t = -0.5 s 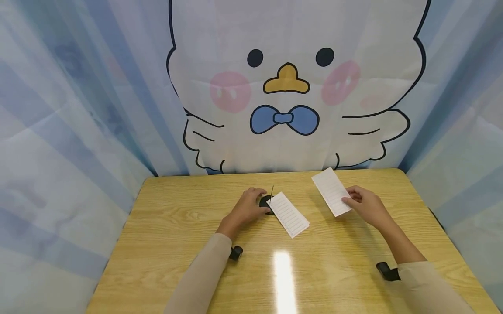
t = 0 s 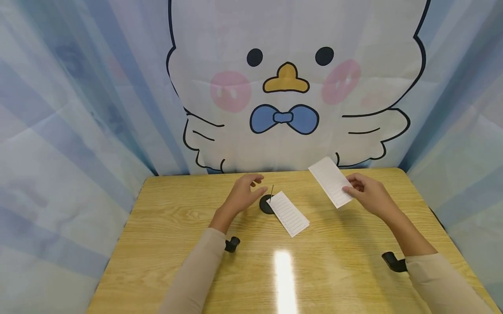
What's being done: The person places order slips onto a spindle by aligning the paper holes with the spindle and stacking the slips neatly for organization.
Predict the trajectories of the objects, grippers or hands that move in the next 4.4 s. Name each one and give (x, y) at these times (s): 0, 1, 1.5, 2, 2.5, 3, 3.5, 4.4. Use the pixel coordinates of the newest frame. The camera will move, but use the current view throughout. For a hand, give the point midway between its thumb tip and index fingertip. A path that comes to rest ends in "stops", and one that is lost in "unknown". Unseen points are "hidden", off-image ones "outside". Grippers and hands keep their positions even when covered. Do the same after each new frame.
white lined order slip: (332, 182) (314, 179) (309, 180) (302, 182) (297, 186) (296, 189) stops
left hand: (268, 182) (290, 164) (287, 166) (280, 170) (277, 176) (276, 179) stops
right hand: (344, 185) (327, 181) (321, 179) (313, 182) (309, 187) (309, 189) (309, 190) (307, 193)

